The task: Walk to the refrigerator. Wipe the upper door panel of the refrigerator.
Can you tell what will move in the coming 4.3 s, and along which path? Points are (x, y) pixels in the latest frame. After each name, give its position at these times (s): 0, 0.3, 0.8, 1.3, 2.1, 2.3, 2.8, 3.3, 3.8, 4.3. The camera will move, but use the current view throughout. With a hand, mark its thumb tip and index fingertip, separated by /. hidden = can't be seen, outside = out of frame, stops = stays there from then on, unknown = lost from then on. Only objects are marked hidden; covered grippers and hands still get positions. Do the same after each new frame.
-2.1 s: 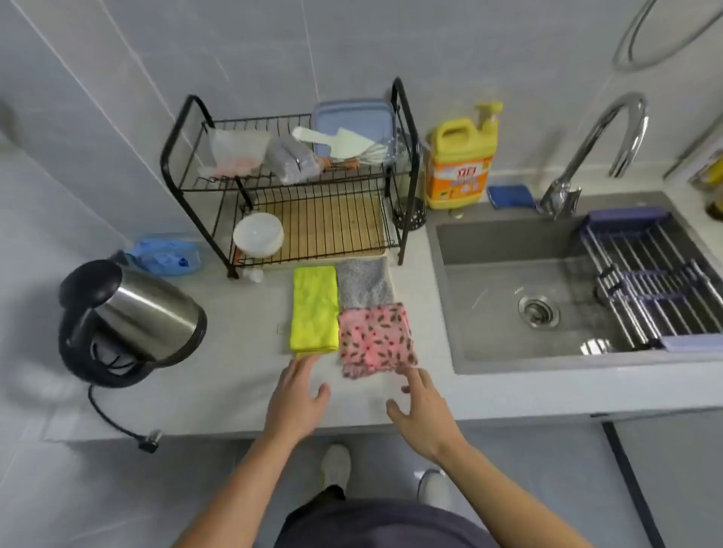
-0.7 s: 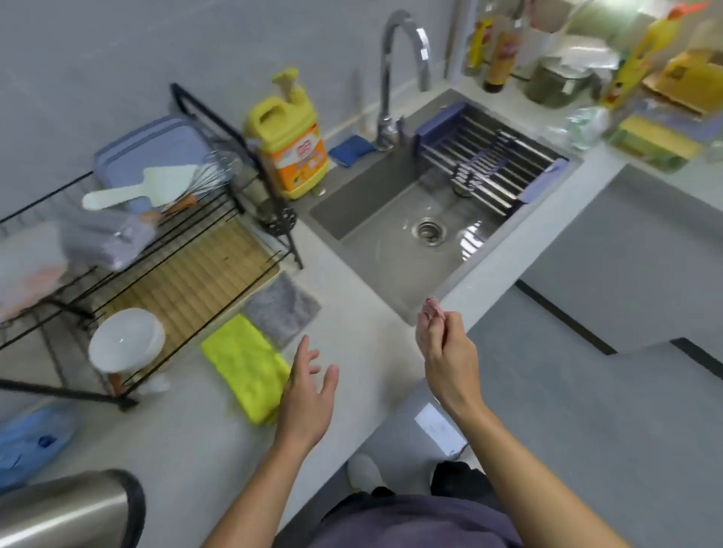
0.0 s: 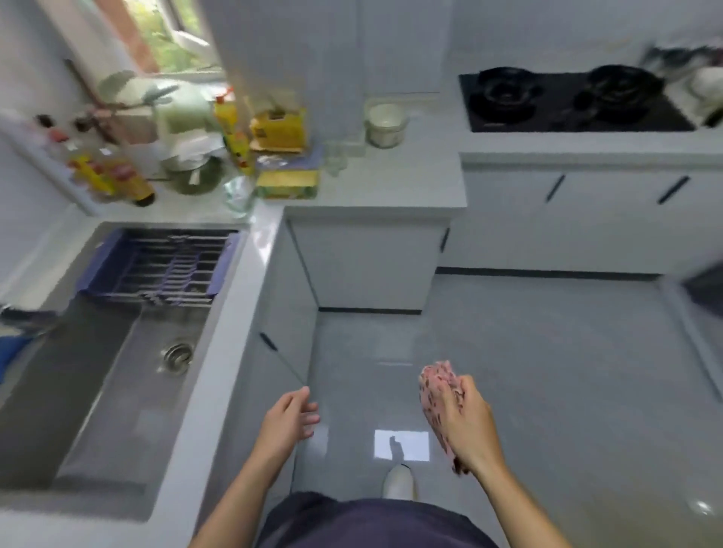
pink leaf-patterned cloth: (437, 404) (527, 399) (589, 343) (646, 310) outside outside outside outside outside outside
left hand: (306, 394)/(313, 404) (388, 353)/(392, 362) (478, 267)/(477, 276) (542, 245)/(540, 252) outside outside outside outside outside unknown
right hand: (444, 382)/(445, 396) (523, 388)/(522, 401) (593, 352)/(588, 354) (648, 321)/(641, 324) outside outside outside outside outside unknown

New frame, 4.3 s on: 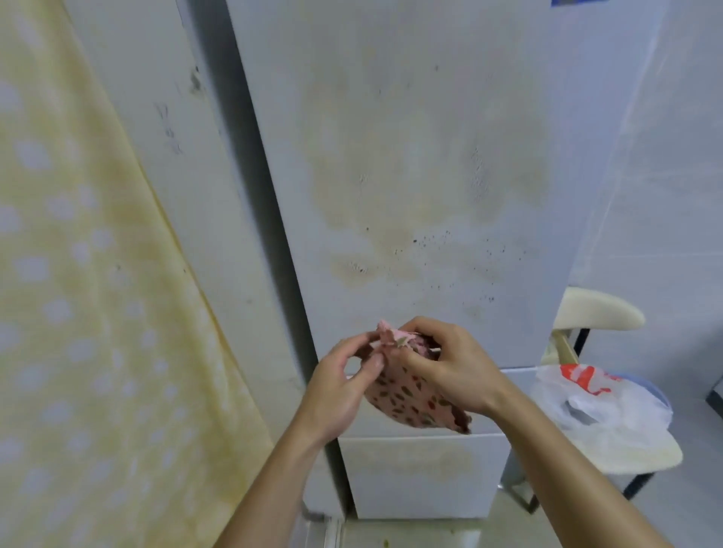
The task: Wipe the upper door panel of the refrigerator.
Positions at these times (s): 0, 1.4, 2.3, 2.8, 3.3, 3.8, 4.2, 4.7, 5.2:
pink leaf-patterned cloth: (407, 388) (351, 254) (294, 79) outside (280, 1) (314, 73) outside outside (349, 68)
left hand: (379, 353)/(383, 330) (349, 232)/(347, 218) (202, 45)/(184, 16) (188, 35)/outside (191, 43)/outside stops
right hand: (396, 344)/(392, 349) (344, 205)/(352, 213) (275, 95)/(273, 46) outside (236, 11)/outside (279, 80)/(291, 16) outside outside (316, 73)/(334, 10)

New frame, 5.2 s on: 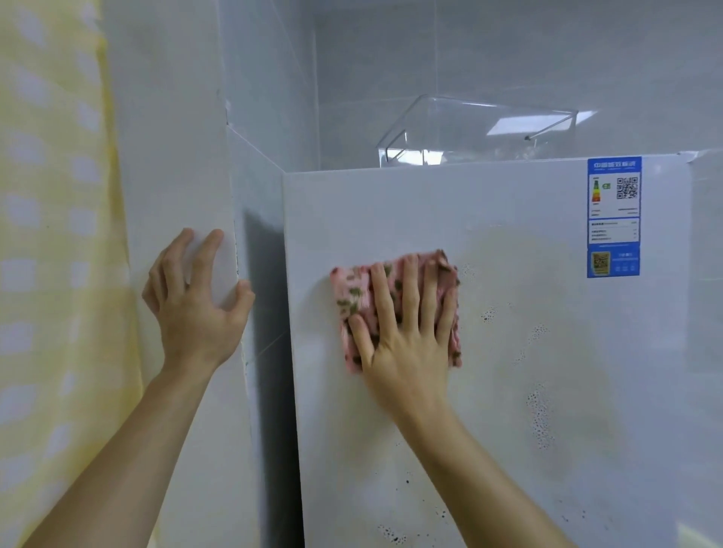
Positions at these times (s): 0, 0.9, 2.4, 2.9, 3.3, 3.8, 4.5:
pink leaf-patterned cloth: (396, 311) (414, 281) (483, 234) (483, 204) (501, 290) (546, 296) (596, 287)
left hand: (239, 281)/(213, 237) (299, 290)/(277, 248) (297, 293)/(296, 250) (313, 294)/(297, 249) (318, 294)/(310, 250) (353, 292)/(339, 248) (355, 290)/(348, 244)
right hand: (362, 313)/(386, 264) (373, 284)/(395, 235) (441, 235)/(471, 186) (440, 202)/(470, 152) (461, 291)/(488, 241) (504, 291)/(532, 244) (556, 284)/(586, 234)

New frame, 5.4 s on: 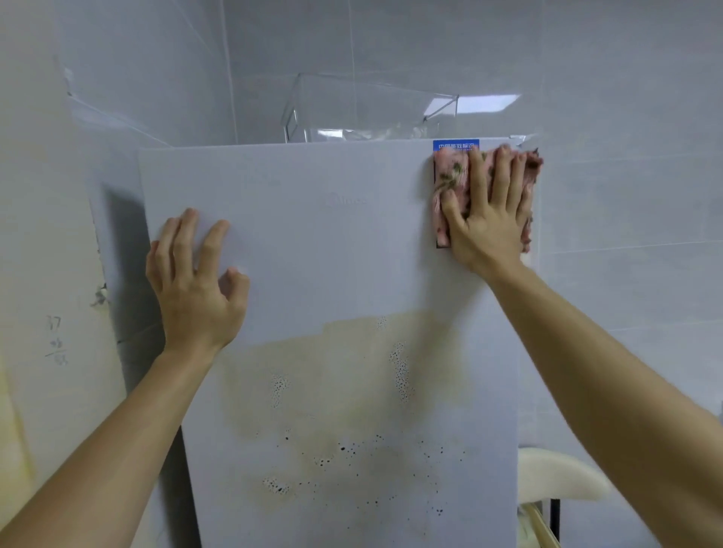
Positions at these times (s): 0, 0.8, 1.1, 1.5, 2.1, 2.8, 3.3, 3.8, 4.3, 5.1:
pink leaf-patterned cloth: (483, 198) (488, 180) (457, 298) (401, 205) (298, 222) (227, 263) (213, 371) (214, 410) (245, 314) (273, 397)
left hand: (226, 266)/(215, 223) (224, 267)/(213, 222) (222, 268)/(211, 223) (193, 265)/(181, 222) (170, 279)/(160, 235) (131, 301)/(111, 257) (123, 316)/(99, 272) (124, 319)/(100, 275) (119, 334)/(97, 286) (191, 351)/(172, 306)
right hand: (451, 194)/(478, 150) (458, 170)/(481, 130) (429, 296)/(459, 261) (372, 199)/(399, 160) (265, 229)/(273, 182) (207, 257)/(205, 215) (193, 383)/(174, 345) (198, 423)/(179, 385) (225, 317)/(234, 276) (255, 402)/(247, 363)

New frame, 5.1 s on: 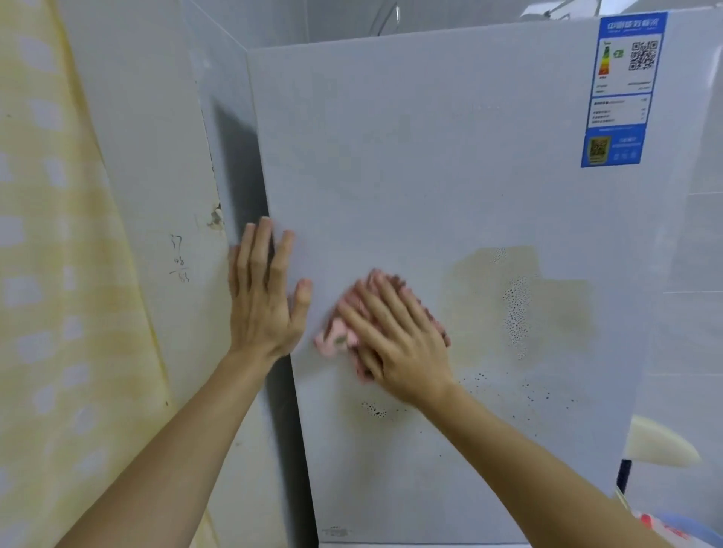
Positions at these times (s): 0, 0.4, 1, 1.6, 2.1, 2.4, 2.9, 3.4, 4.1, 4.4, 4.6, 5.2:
pink leaf-patterned cloth: (378, 325) (401, 266) (445, 263) (477, 257) (489, 327) (551, 232) (599, 257) (594, 318) (477, 295) (525, 142) (420, 259) (382, 217)
left hand: (300, 274)/(281, 228) (313, 277)/(302, 231) (324, 275)/(324, 229) (363, 273)/(342, 224) (371, 272)/(348, 225) (388, 276)/(368, 229) (393, 275)/(375, 229) (392, 277)/(373, 228) (391, 282)/(372, 227) (390, 285)/(370, 230) (393, 290)/(365, 230) (360, 291)/(337, 226)
right hand: (360, 329)/(354, 290) (400, 271)/(401, 224) (440, 269)/(457, 224) (472, 263)/(484, 219) (477, 333)/(485, 291) (534, 236)/(570, 190) (582, 261)/(624, 211) (577, 323)/(602, 278) (472, 306)/(466, 269) (519, 160)/(557, 102) (419, 268)/(418, 228) (380, 227)/(396, 182)

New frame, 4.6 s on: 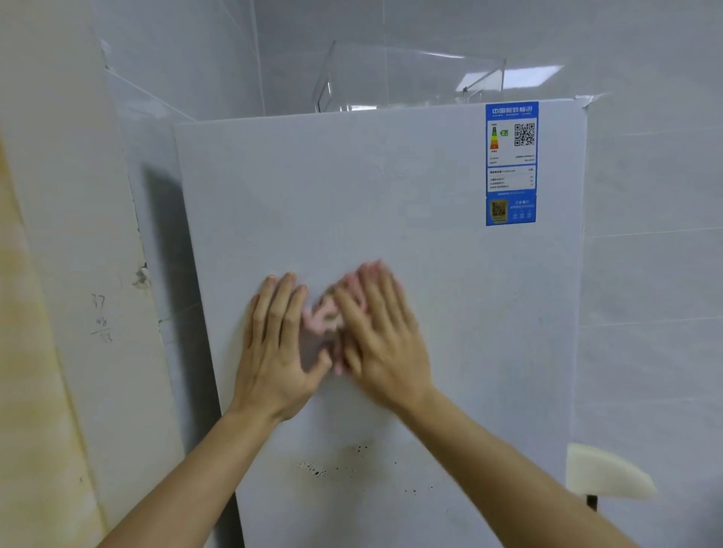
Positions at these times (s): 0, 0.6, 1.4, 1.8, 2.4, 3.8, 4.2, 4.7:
pink leaf-patterned cloth: (348, 312) (309, 272) (270, 383) (355, 274) (403, 310) (528, 320) (547, 388) (502, 196)
left hand: (326, 342)/(295, 285) (291, 345)/(267, 282) (210, 372)/(203, 312) (256, 356)/(242, 304) (303, 353)/(290, 299) (384, 342)/(355, 291) (386, 340)/(356, 291) (366, 344)/(343, 288)
right hand: (346, 321)/(346, 282) (307, 282)/(321, 240) (268, 399)/(265, 353) (355, 285)/(373, 241) (400, 313)/(410, 268) (524, 325)/(541, 282) (546, 391)/(574, 358) (492, 206)/(524, 172)

